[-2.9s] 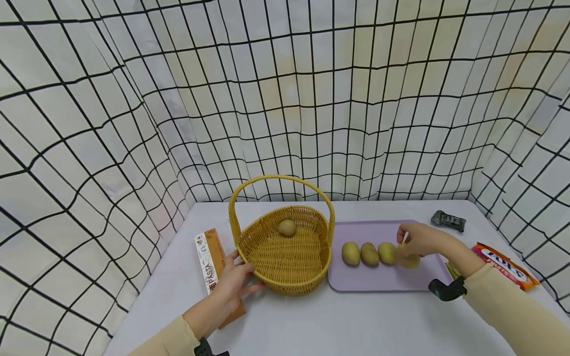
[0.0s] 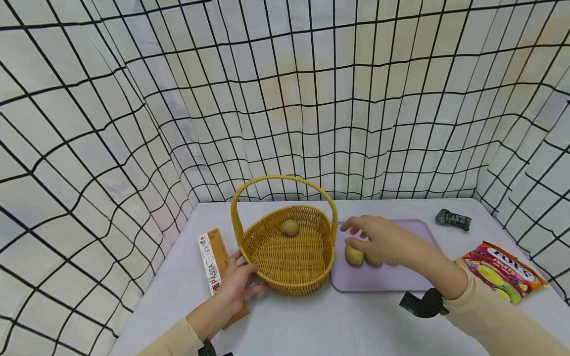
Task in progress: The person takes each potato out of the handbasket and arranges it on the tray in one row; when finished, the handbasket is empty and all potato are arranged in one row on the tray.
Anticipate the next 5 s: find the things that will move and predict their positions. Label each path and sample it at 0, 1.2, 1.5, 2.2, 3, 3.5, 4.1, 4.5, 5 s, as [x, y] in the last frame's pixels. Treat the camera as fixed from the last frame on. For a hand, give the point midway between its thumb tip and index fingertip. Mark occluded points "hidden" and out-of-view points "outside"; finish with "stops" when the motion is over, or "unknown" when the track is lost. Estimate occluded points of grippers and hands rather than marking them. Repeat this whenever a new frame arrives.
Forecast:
brown potato: [290, 227] [290, 227] [290, 227] [288, 227] [291, 231] [292, 233] [299, 242] stops
right hand: [332, 237] [283, 235] [279, 234] [275, 227] [272, 222] [283, 228] [286, 236] stops

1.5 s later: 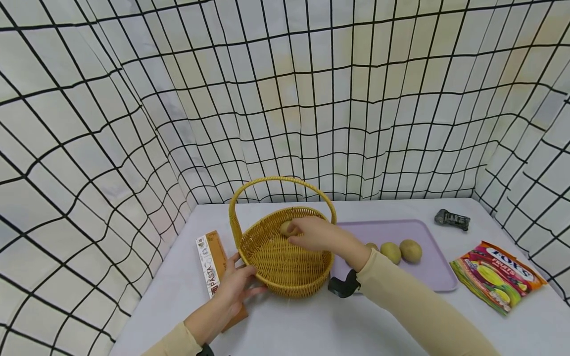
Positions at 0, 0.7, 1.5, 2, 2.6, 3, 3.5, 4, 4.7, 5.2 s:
brown potato: [288, 228] [286, 229] [289, 233] [291, 235] [298, 244] [296, 243] [297, 243] [301, 242] [307, 241] [324, 244]
right hand: [277, 236] [273, 229] [271, 224] [281, 230] [284, 238] [284, 237] [284, 238] [282, 237] [296, 242] [314, 244]

